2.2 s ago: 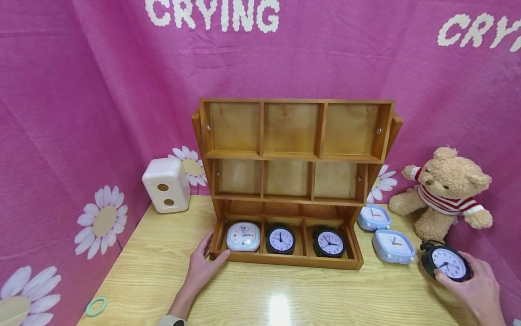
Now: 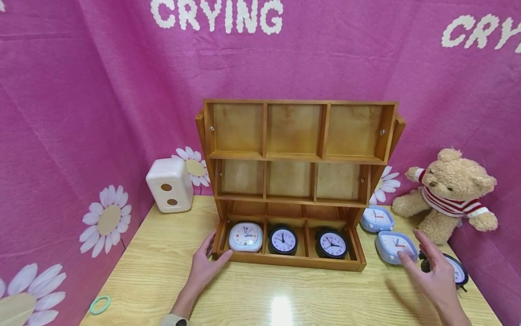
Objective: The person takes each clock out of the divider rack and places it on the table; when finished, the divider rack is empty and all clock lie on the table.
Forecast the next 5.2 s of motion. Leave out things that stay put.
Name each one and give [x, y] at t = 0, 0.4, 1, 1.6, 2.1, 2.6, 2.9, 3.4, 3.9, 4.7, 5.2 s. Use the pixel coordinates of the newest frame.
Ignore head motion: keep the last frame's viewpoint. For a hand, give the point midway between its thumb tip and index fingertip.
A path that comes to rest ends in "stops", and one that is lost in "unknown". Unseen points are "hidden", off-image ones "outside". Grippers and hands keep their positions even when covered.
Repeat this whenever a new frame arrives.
left hand: [228, 236] [229, 236] [228, 236] [228, 236] [233, 227] [247, 228] [252, 232] [254, 236] [255, 236] [256, 235] [255, 229]
right hand: [404, 237] [374, 239] [350, 241] [349, 244] [353, 246] stops

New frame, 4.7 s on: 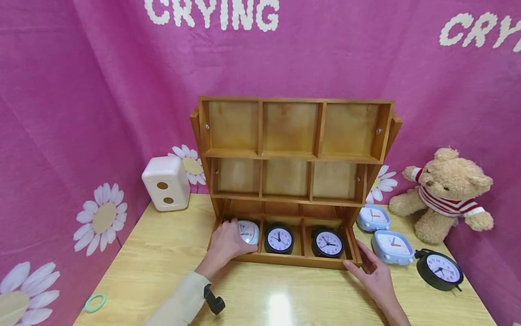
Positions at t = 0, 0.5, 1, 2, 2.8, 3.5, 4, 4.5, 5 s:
pale blue and white rounded clock: [243, 234] [242, 229] [235, 227] [197, 229] [190, 227] stops
left hand: [252, 234] [251, 228] [242, 223] [204, 225] [197, 224] [195, 221] [194, 216] [210, 217] [226, 221]

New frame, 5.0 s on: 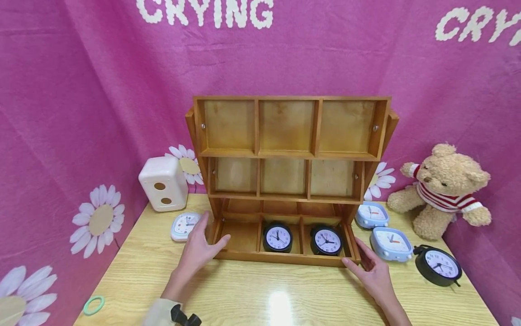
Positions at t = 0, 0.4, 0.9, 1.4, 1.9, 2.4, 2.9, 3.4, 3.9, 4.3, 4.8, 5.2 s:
round black alarm clock: [278, 237] [278, 237] [278, 237] [278, 237] [278, 237] [279, 236] [280, 236] [281, 237] [282, 234] [281, 230] [275, 231] [254, 236]
left hand: [224, 221] [236, 223] [251, 225] [273, 227] [284, 228] [285, 235] [286, 239] [287, 240] [286, 233] [285, 227] [280, 228] [261, 232]

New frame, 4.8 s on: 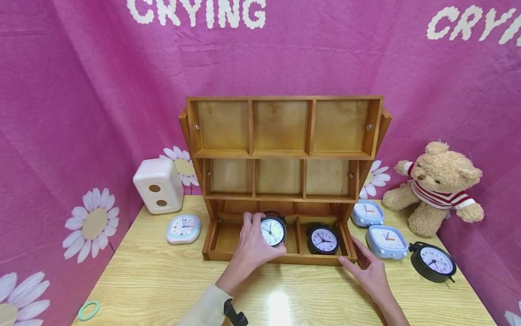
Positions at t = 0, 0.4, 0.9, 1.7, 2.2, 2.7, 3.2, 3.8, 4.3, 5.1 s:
round black alarm clock: [271, 231] [250, 236] [210, 238] [157, 234] [143, 234] stops
left hand: [277, 228] [257, 233] [218, 233] [168, 229] [153, 229] [152, 233] [152, 225] [180, 211] [218, 217] [265, 224]

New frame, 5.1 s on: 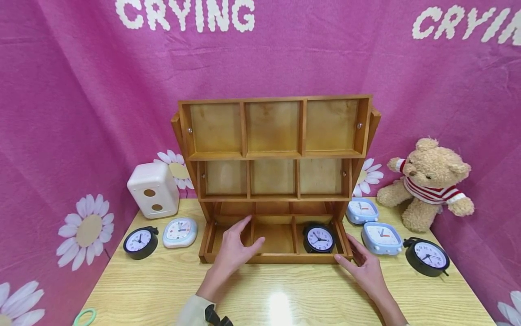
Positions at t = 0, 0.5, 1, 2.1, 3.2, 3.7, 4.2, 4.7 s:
round black alarm clock: [319, 238] [319, 238] [319, 238] [320, 239] [322, 238] [322, 235] [320, 232] [303, 239]
left hand: [261, 224] [278, 229] [303, 234] [320, 243] [325, 242] [325, 235] [322, 230] [306, 238]

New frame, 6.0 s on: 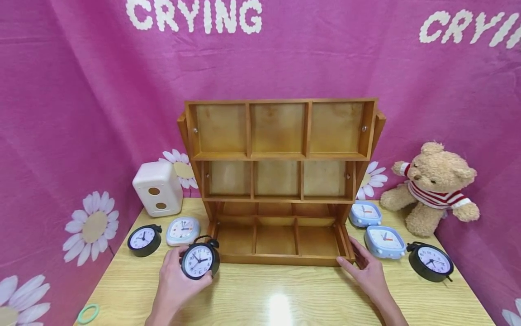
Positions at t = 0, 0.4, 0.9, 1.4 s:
round black alarm clock: [199, 261] [173, 269] [146, 279] [147, 277]
left hand: [206, 256] [180, 264] [156, 273] unknown

